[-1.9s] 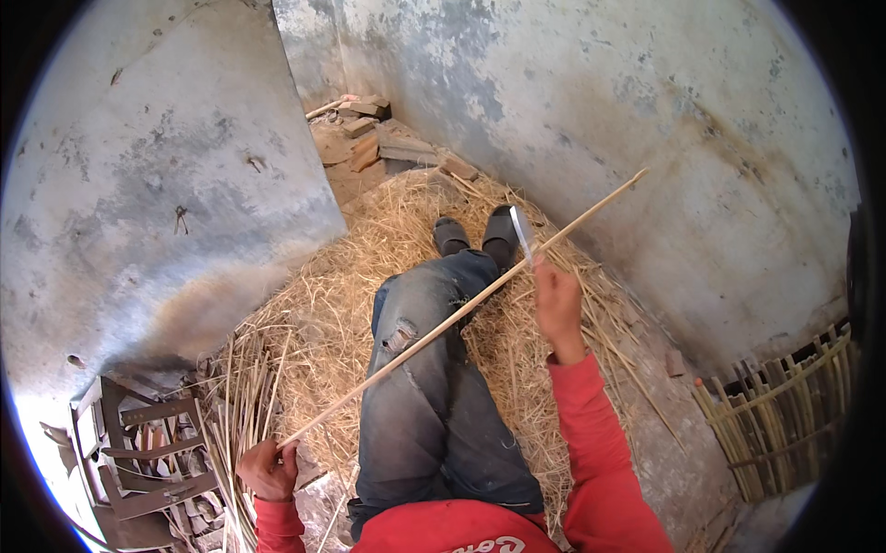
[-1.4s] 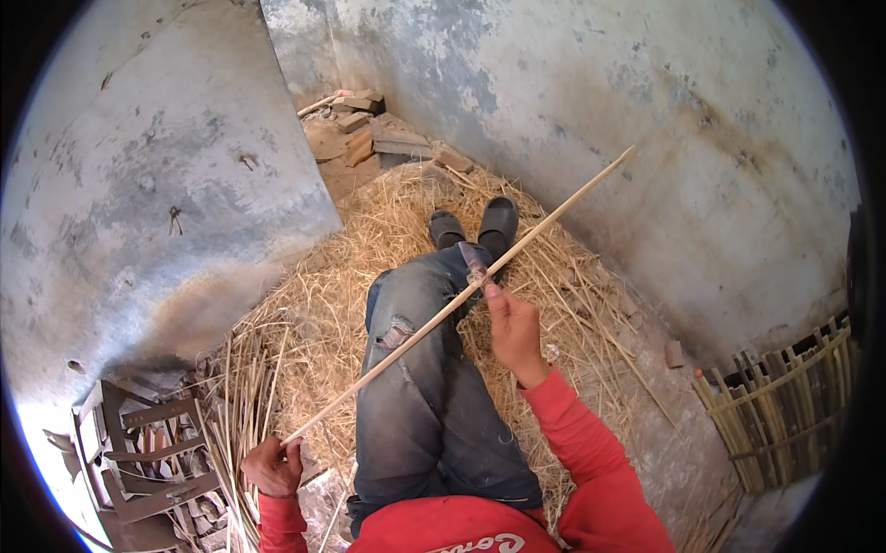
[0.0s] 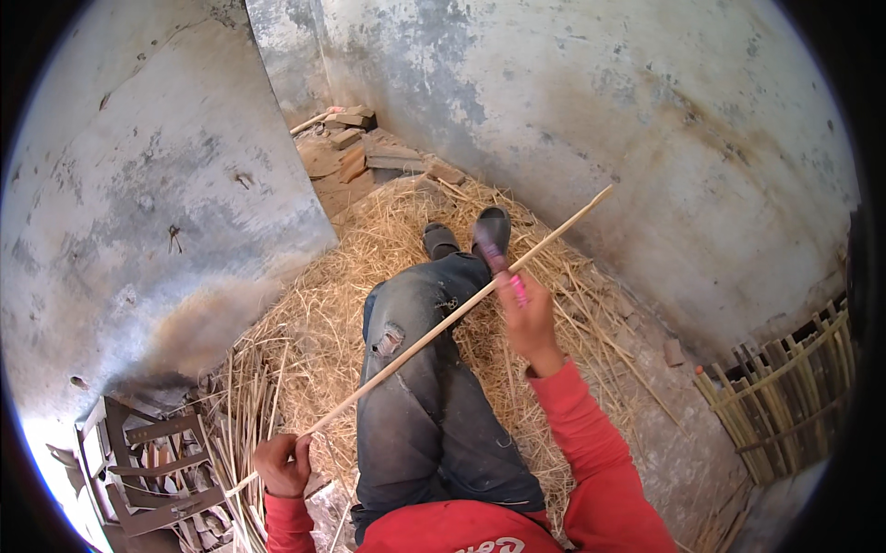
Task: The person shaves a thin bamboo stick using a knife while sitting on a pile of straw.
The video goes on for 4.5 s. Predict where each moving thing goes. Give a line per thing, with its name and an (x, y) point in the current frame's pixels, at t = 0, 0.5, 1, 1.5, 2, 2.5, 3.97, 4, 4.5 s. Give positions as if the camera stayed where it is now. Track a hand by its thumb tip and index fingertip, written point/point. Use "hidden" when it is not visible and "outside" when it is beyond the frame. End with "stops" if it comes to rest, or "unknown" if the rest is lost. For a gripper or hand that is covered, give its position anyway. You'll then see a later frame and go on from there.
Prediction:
thin bamboo stick: (426, 339) (408, 352) (409, 355) (400, 361) (404, 355) (402, 355) (422, 335) stops
knife with pink handle: (505, 272) (561, 234) (559, 237) (529, 245) (496, 281) (476, 291) (417, 351) (417, 350) (482, 282)
left hand: (307, 436)/(297, 449) (279, 459)/(272, 469) (278, 458)/(271, 470) (280, 452)/(268, 462) (282, 452)/(270, 464) (281, 451)/(269, 461) (329, 435)/(320, 449) (330, 434)/(321, 449) (321, 439)/(311, 454)
right hand: (493, 279)/(498, 286) (565, 238)/(563, 263) (561, 242)/(555, 259) (539, 248)/(531, 246) (501, 288)/(500, 302) (481, 296)/(482, 316) (421, 358)/(435, 372) (424, 356)/(436, 371) (451, 297)/(484, 316)

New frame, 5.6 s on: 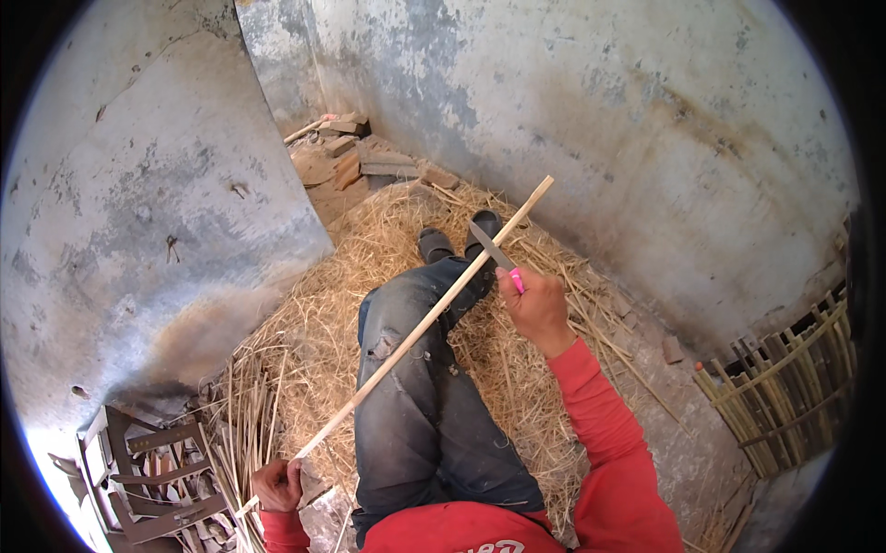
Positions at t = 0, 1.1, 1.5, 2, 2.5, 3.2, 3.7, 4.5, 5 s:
knife with pink handle: (509, 268) (584, 228) (463, 332) (467, 331) (477, 299) (522, 241) (539, 238) (511, 274) (503, 278)
left hand: (298, 461)/(289, 477) (301, 466)/(295, 481) (300, 471)/(298, 482) (298, 470)/(298, 482) (301, 471)/(307, 486) (303, 467)/(306, 477) (304, 467)/(306, 476) (301, 471)/(302, 480) (308, 462)/(305, 472)
right hand: (492, 280)/(511, 294) (569, 232)/(570, 255) (461, 330)/(483, 330) (467, 327)/(490, 329) (470, 311)/(494, 310) (508, 251)/(524, 265) (520, 246)/(534, 261) (504, 282)/(519, 294) (485, 296)/(512, 304)

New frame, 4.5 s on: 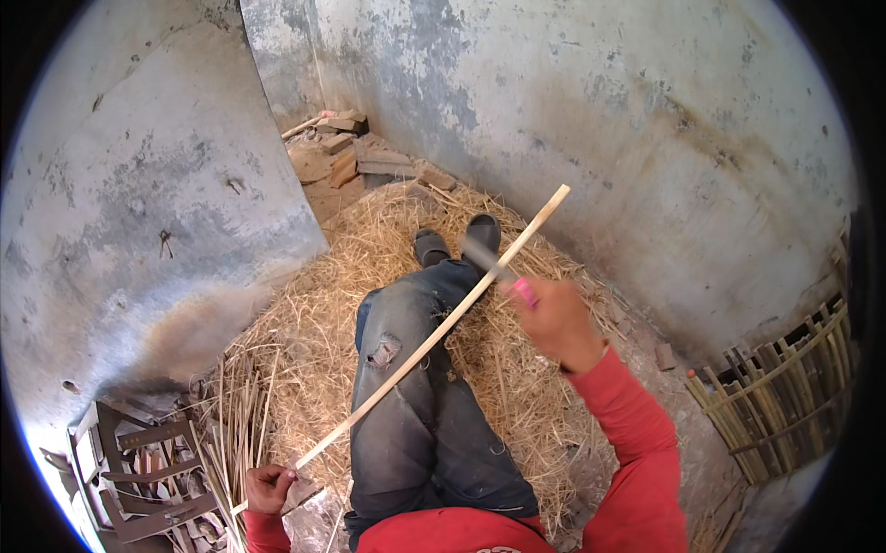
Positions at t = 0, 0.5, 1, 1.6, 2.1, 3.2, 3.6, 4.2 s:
knife with pink handle: (514, 281) (506, 284) (540, 269) (503, 278) (543, 244) (578, 239) (561, 228) (554, 235)
right hand: (506, 289)/(520, 300) (487, 302)/(513, 310) (527, 276)/(544, 290) (490, 292)/(513, 297) (516, 261)/(532, 275) (555, 234)/(563, 236) (553, 226)/(557, 227) (545, 242)/(550, 235)

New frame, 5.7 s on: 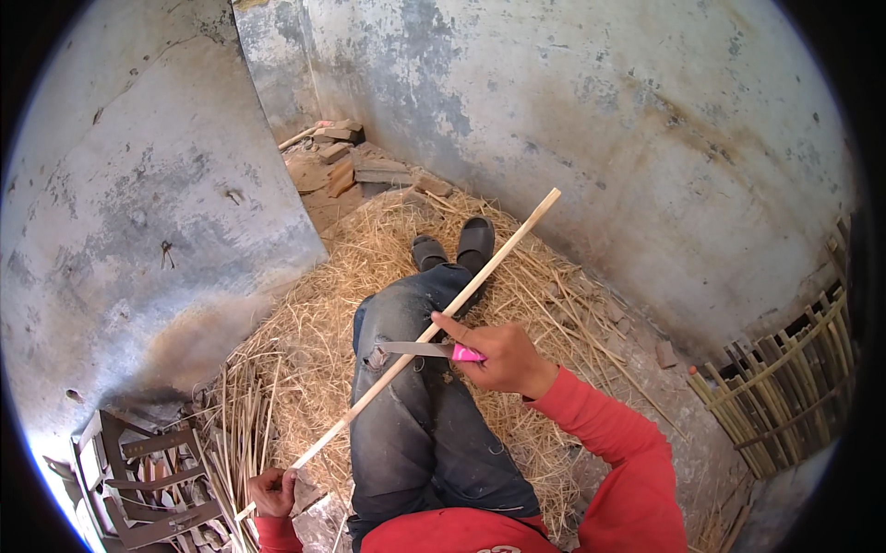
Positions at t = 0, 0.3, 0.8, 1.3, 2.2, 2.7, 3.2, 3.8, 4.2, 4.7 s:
thin bamboo stick: (407, 357) (408, 355) (407, 357) (406, 361) (415, 347) (419, 343) (424, 331) (425, 333) (429, 328) (418, 337)
knife with pink handle: (451, 351) (504, 277) (517, 243) (480, 276) (515, 226) (451, 305) (438, 318) (425, 337) (453, 304) (471, 285)
left hand: (294, 472)/(286, 483) (297, 472)/(293, 482) (299, 470)/(295, 481) (298, 465)/(291, 475) (307, 462)/(306, 467) (307, 459)/(307, 463) (329, 446)/(328, 453) (329, 437)/(326, 445) (335, 433)/(327, 441) (318, 440)/(309, 446)
right hand: (460, 349)/(441, 307) (506, 288)/(506, 288) (515, 254)/(513, 271) (494, 280)/(496, 294) (522, 241)/(520, 258) (461, 313)/(472, 322) (450, 320)/(453, 329) (440, 331)/(443, 332) (472, 300)/(480, 316) (490, 283)/(495, 295)

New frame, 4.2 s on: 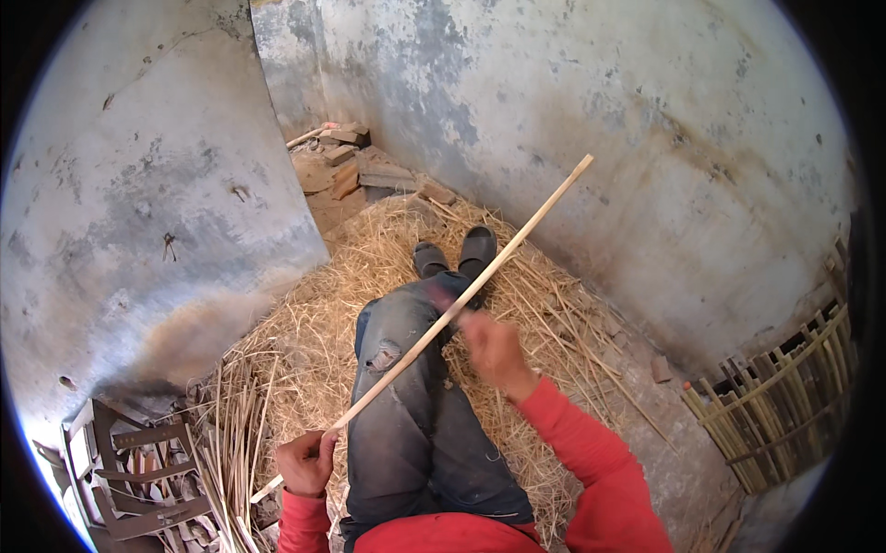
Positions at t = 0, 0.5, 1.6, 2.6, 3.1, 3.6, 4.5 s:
thin bamboo stick: (431, 335) (419, 343) (416, 346) stops
knife with pink handle: (457, 311) (475, 293) (441, 323) (533, 262) (545, 239) (520, 249) (493, 261)
left hand: (332, 435)/(323, 442) (315, 441)/(305, 447) (312, 444)/(300, 448) (300, 454)/(297, 455) stops
right hand: (475, 308)/(482, 324) (494, 292)/(498, 304) (459, 318)/(465, 327) (535, 266)/(537, 291) (544, 243)/(544, 266) (526, 254)/(525, 274) (511, 249)/(515, 272)

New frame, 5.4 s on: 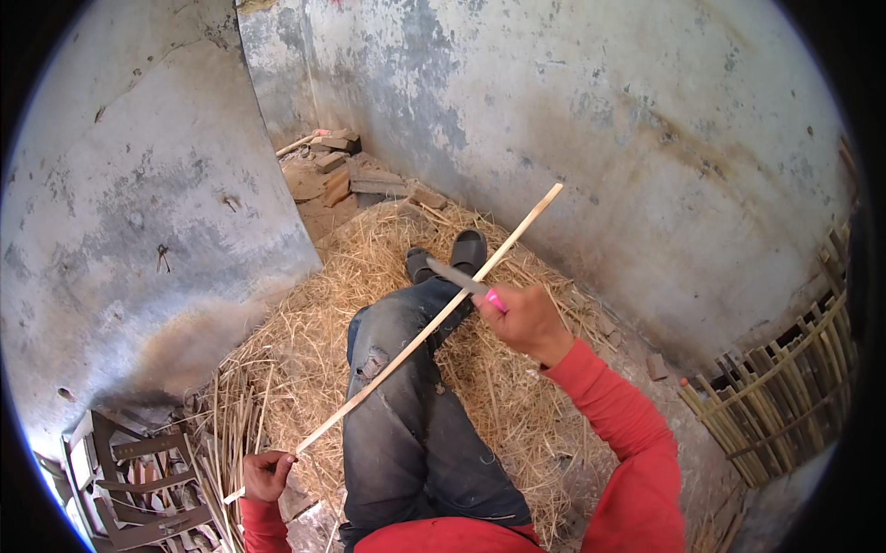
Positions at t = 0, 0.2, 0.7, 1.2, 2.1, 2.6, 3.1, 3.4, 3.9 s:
knife with pink handle: (485, 292) (517, 257) (511, 256) (489, 286) (475, 287) (480, 278) (576, 204) (540, 217) (529, 231)
right hand: (495, 274)/(512, 289) (499, 267)/(513, 279) (497, 260)/(515, 278) (491, 277)/(509, 290) (489, 277)/(505, 285) (508, 251)/(522, 259) (575, 208)/(563, 228) (540, 221)/(538, 243) (521, 234)/(518, 252)

